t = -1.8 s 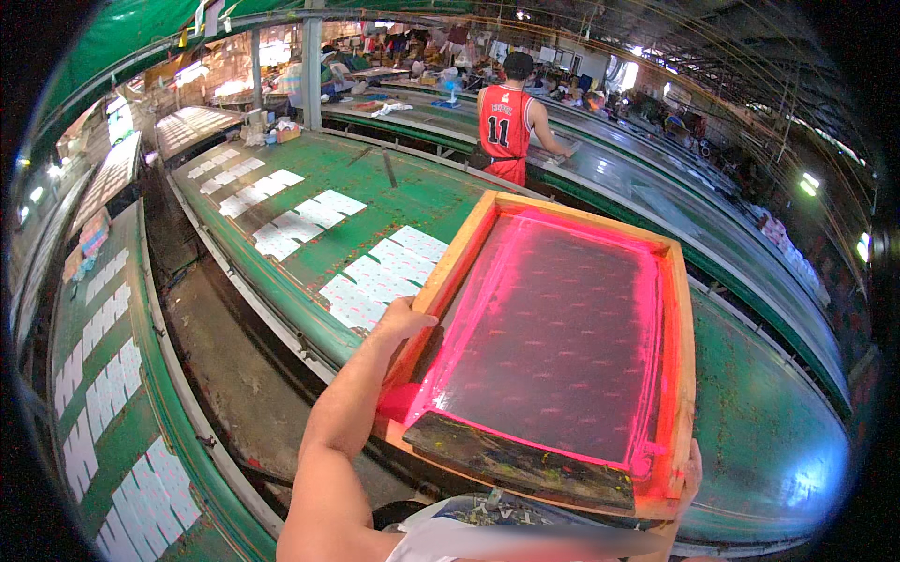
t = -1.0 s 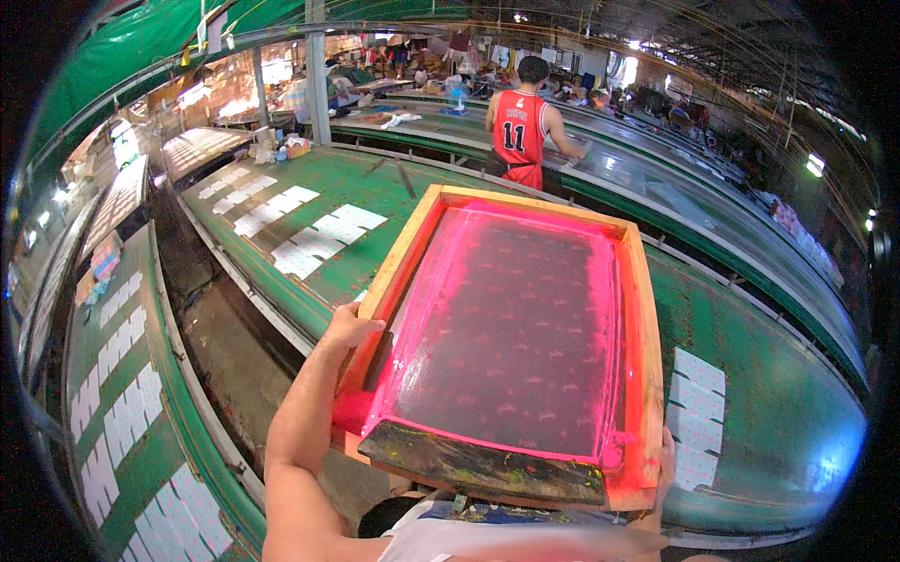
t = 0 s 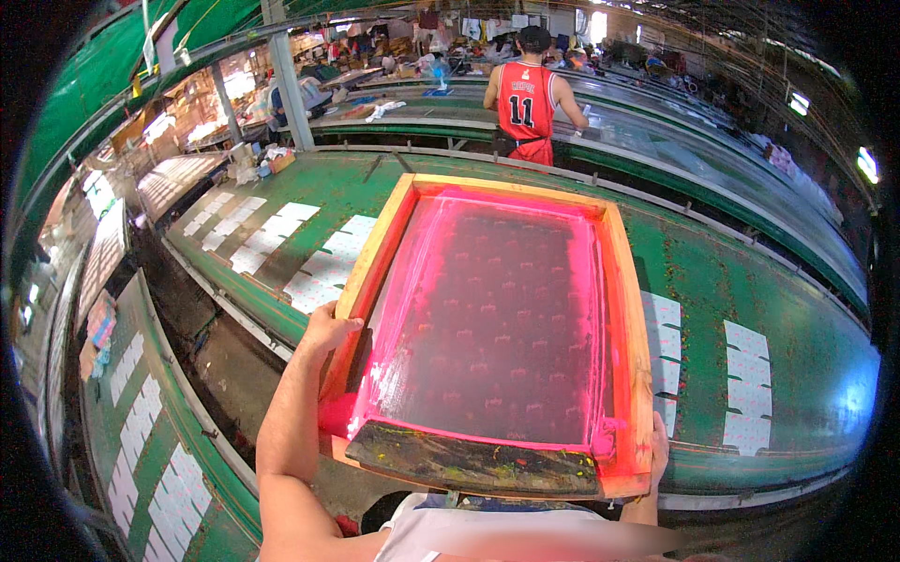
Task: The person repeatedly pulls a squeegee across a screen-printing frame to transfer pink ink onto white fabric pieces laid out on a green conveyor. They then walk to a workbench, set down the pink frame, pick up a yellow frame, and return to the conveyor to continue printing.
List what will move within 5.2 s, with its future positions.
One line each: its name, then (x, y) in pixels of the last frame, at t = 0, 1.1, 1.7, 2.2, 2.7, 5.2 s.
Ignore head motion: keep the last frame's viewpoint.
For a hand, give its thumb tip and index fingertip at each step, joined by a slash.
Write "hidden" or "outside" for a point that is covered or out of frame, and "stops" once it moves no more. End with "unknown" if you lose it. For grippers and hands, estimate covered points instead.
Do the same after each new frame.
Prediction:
wooden screen frame with pink ink and squeegee: (492, 326) (351, 284) (309, 256) (286, 251) (272, 242) (202, 227)
left hand: (362, 324)/(352, 308) (267, 296)/(262, 285) (249, 278)/(249, 271) (236, 273)/(235, 267) (233, 257)/(234, 252) (187, 235)/(189, 230)
right hand: (657, 433)/(651, 409) (513, 381)/(511, 356) (415, 336)/(429, 319) (378, 316)/(390, 300) (338, 292)/(356, 283) unknown

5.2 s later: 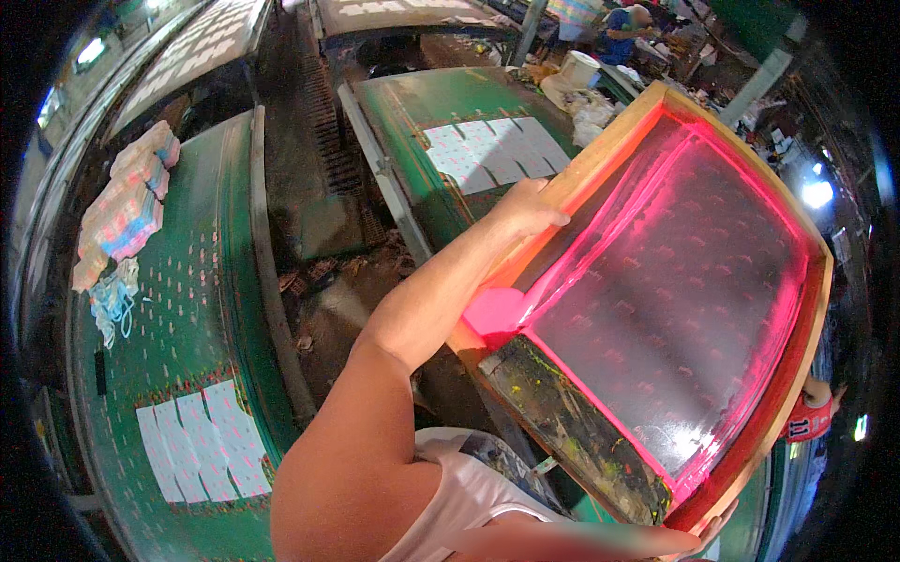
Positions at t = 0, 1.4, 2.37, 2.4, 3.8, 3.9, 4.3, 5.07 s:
wooden screen frame with pink ink and squeegee: (668, 302) (633, 205) (570, 148) (564, 143) (502, 80) (503, 68) (449, 41) (479, 53)
left hand: (564, 222)/(557, 201) (513, 136)/(511, 125) (475, 108)/(477, 102) (473, 106)/(474, 101) (449, 61)/(458, 55) (455, 53)/(465, 47) (439, 45)/(448, 44) (462, 45)/(475, 48)

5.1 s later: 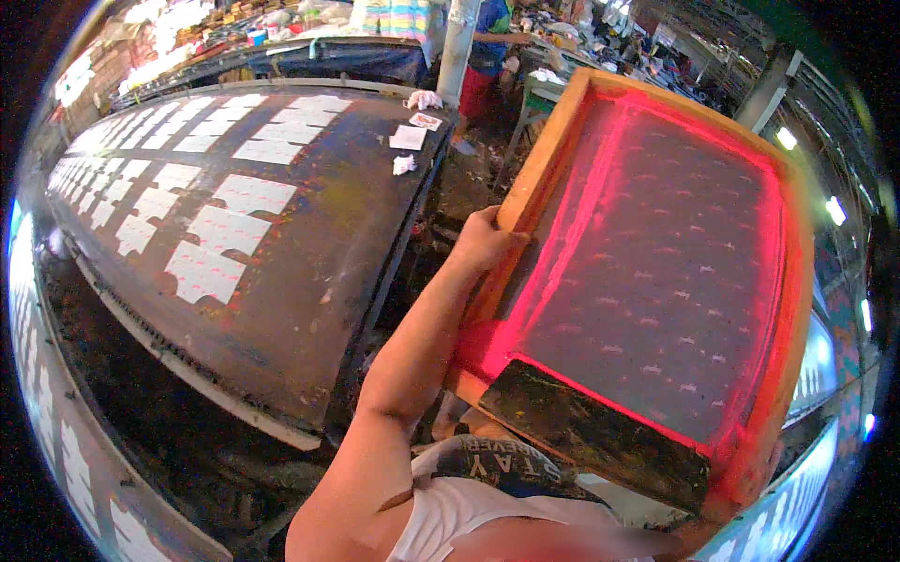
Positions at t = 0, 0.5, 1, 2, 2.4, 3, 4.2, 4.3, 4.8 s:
wooden screen frame with pink ink and squeegee: (654, 281) (680, 224) (638, 138) (570, 50) (555, 33) (487, 7) (388, 15) (372, 21) (325, 45)
left hand: (526, 238)/(510, 216) (593, 180)/(583, 169) (565, 122)/(559, 116) (515, 56)/(509, 55) (505, 37)/(498, 35) (436, 16)/(427, 17) (359, 52)/(348, 58) (343, 64)/(331, 72) (306, 90)/(294, 98)
right hand: (741, 452)/(761, 433) (768, 408)/(786, 395) (751, 267)/(769, 254) (654, 91)/(663, 87) (618, 69)/(623, 62) (562, 28)/(563, 22) outside (421, 2)/(411, 0) (366, 23)/(356, 25)

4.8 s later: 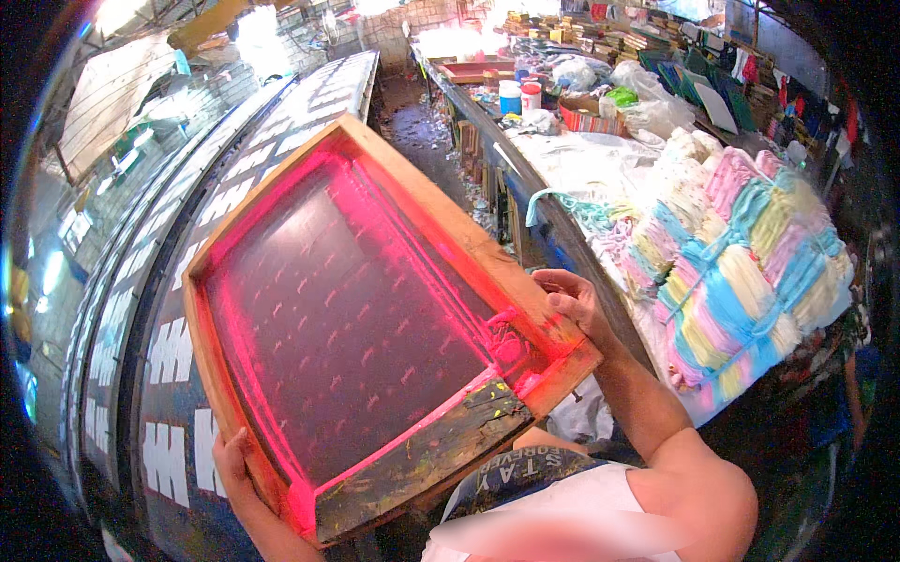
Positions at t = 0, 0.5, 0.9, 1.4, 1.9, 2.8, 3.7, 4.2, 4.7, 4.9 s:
wooden screen frame with pink ink and squeegee: (359, 337) (327, 302) (318, 267) (329, 217) (334, 175) (331, 141) (331, 130) (327, 123) stops
left hand: (243, 431)/(238, 421) (237, 364)/(228, 360) (241, 304)/(234, 304) (265, 234)/(257, 235) (288, 173)/(283, 175) (310, 127)/(304, 130) (321, 113)/(314, 117) (322, 104)/(316, 107) (332, 99)/(328, 101) (336, 98)/(332, 100)
right hand: (551, 300)/(533, 278) (474, 224)/(465, 216) (440, 165)/(431, 164) (417, 119)/(410, 119) (415, 90)/(409, 90) (389, 73)/(386, 74) (374, 68)/(370, 70) (363, 67)/(358, 69) (356, 73)/(352, 76) (358, 75)/(354, 77)

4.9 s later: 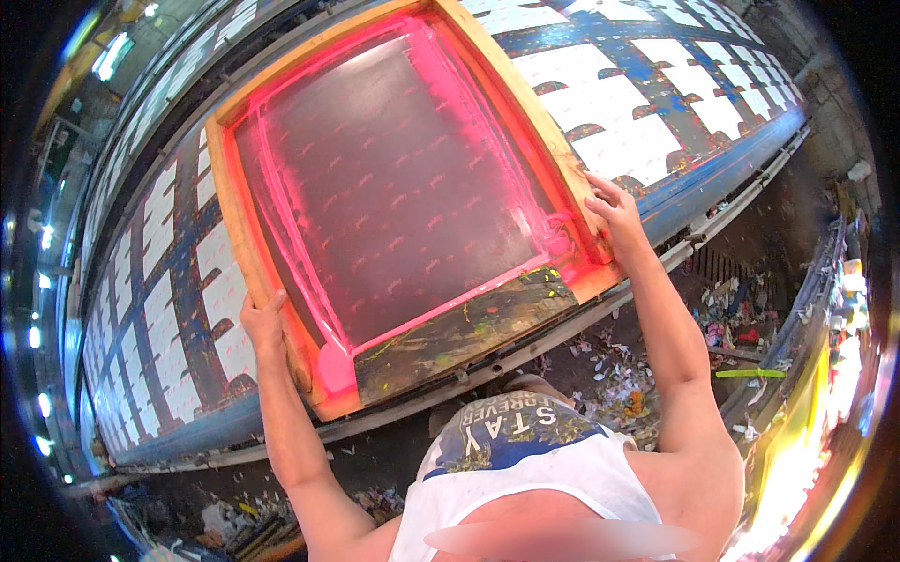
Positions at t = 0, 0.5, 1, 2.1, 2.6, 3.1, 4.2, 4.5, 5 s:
wooden screen frame with pink ink and squeegee: (397, 197) (398, 184) (411, 203) (400, 167) stops
left hand: (279, 289)/(268, 281) (284, 284)/(270, 275) (297, 286)/(290, 283) (296, 216)/(280, 202) (428, 161)/(408, 134) (741, 174)/(743, 163) (741, 466)/(752, 481) (728, 496)/(740, 494) (717, 508)/(719, 509)
right hand: (585, 200)/(582, 173) (594, 187)/(588, 169) (583, 198)/(583, 178) (651, 393)/(659, 385) (787, 340)/(793, 333) (834, 351)/(840, 346) (627, 559)/outside outside outside

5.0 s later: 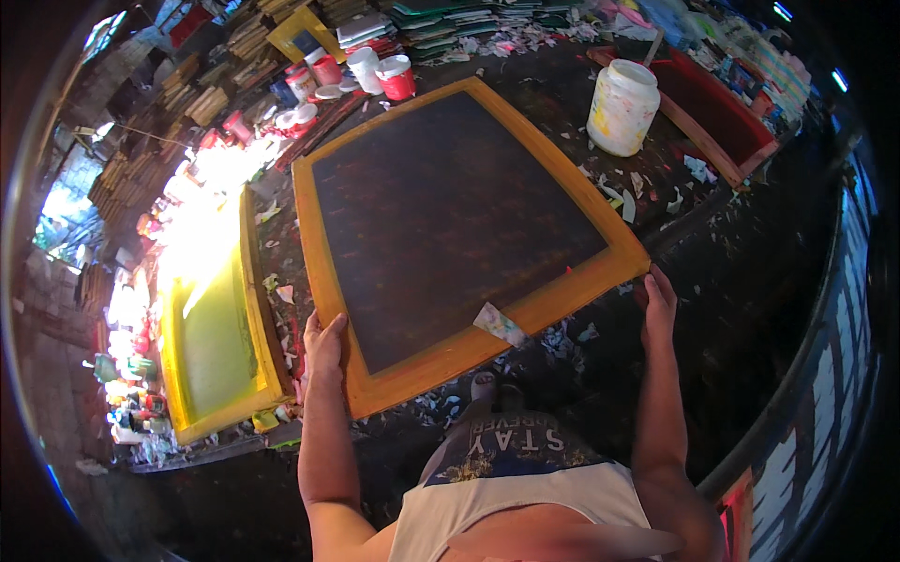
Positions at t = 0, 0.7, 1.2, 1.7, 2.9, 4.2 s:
orange screen frame with dark mesh: (453, 232) (461, 218) (492, 214) (476, 210) stops
yellow screen frame: (218, 323) (218, 323) (218, 323) (218, 323) (220, 339) (347, 282)
left hand: (343, 316)/(332, 301) (336, 295)/(341, 285) (368, 286)/(371, 274) (331, 311)/(277, 306) (173, 402)/(182, 402) (215, 322)/(227, 320)
right hand: (647, 277)/(649, 265) (669, 247)/(668, 244) (679, 252)/(678, 249) (701, 241)/(708, 225) (290, 347)/(297, 354) (558, 355)/(540, 344)

